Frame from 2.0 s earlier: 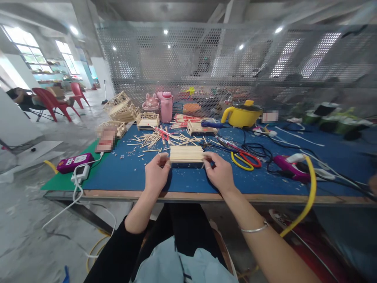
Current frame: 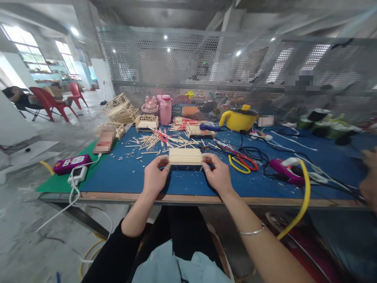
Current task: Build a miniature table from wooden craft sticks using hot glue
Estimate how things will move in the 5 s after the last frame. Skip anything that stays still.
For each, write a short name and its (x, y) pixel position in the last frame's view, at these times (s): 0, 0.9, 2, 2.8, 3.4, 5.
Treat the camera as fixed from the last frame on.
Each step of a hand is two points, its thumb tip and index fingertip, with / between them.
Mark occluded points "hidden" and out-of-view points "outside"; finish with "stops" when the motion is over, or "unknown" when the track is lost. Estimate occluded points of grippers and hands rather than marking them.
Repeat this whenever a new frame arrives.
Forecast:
blue hot glue gun: (208, 127) (208, 127) (208, 127) (208, 127) (208, 127) (230, 127)
right hand: (204, 163)/(202, 156) (204, 167)/(200, 157) (205, 166)/(201, 158) (205, 163)/(202, 159) (206, 163)/(201, 159) (224, 132)/(221, 130)

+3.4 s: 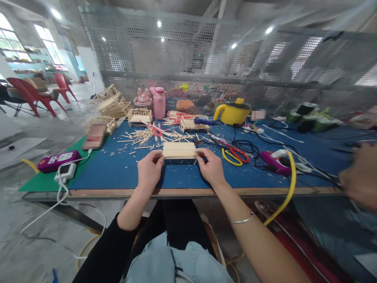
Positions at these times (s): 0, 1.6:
blue hot glue gun: (202, 121) (220, 116)
right hand: (199, 156)/(195, 152) (218, 125)/(215, 123)

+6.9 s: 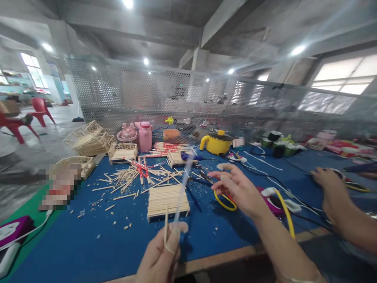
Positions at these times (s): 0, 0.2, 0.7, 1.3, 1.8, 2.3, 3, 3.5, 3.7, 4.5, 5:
blue hot glue gun: (189, 156) (189, 156) (189, 156) (189, 156) (189, 156) (189, 156) (189, 156) (191, 154) (199, 149) (177, 153) (178, 158)
scissors with red and yellow handles: (217, 191) (221, 191) (252, 207) (212, 219) (204, 217) hidden hidden (231, 213) stops
long translucent glue stick: (192, 200) (185, 190) (179, 203) (178, 209) (172, 210) hidden hidden hidden hidden hidden (204, 161)
short wooden stick: hidden (163, 221) (166, 215) (168, 212) (162, 214) (150, 219) (156, 143) (152, 140) (155, 147) (175, 164) (171, 172)
right hand: (220, 179)/(219, 178) (222, 194)/(223, 190) (254, 218)/(242, 200) (202, 228)/(208, 229) (188, 222)/(201, 227) unknown

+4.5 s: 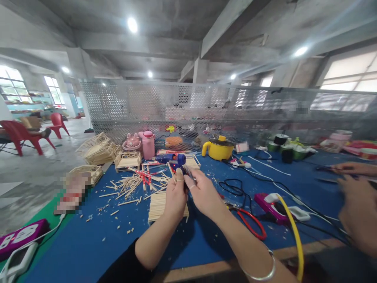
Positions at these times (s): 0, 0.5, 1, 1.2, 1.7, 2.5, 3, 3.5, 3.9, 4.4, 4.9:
blue hot glue gun: (173, 160) (174, 165) (172, 166) (172, 167) (176, 172) (177, 176) (179, 178) (192, 185) (226, 209) (212, 218) (210, 216)
long translucent glue stick: hidden (197, 167) (195, 171) (194, 171) (194, 174) (219, 185) (217, 190) (248, 208) (283, 229) (259, 222) (253, 215)
short wooden stick: (171, 171) (168, 178) (166, 182) (165, 183) (169, 188) (171, 192) (173, 193) (182, 200) (149, 219) (142, 219) (138, 224)
left hand: (181, 169)/(188, 180) (177, 175)/(184, 188) (175, 179)/(180, 189) (176, 179)/(181, 190) (181, 185)/(185, 195) (181, 187)/(186, 199) (182, 188)/(186, 202) (193, 198)/(196, 214) (162, 218)/(162, 212) (148, 221)/(148, 214) (146, 228)/(146, 223)
right hand: (186, 175)/(181, 169) (203, 170)/(196, 165) (202, 177)/(199, 173) (201, 177)/(199, 173) (197, 177)/(195, 174) (204, 178)/(204, 178) (201, 181)/(202, 182) unknown

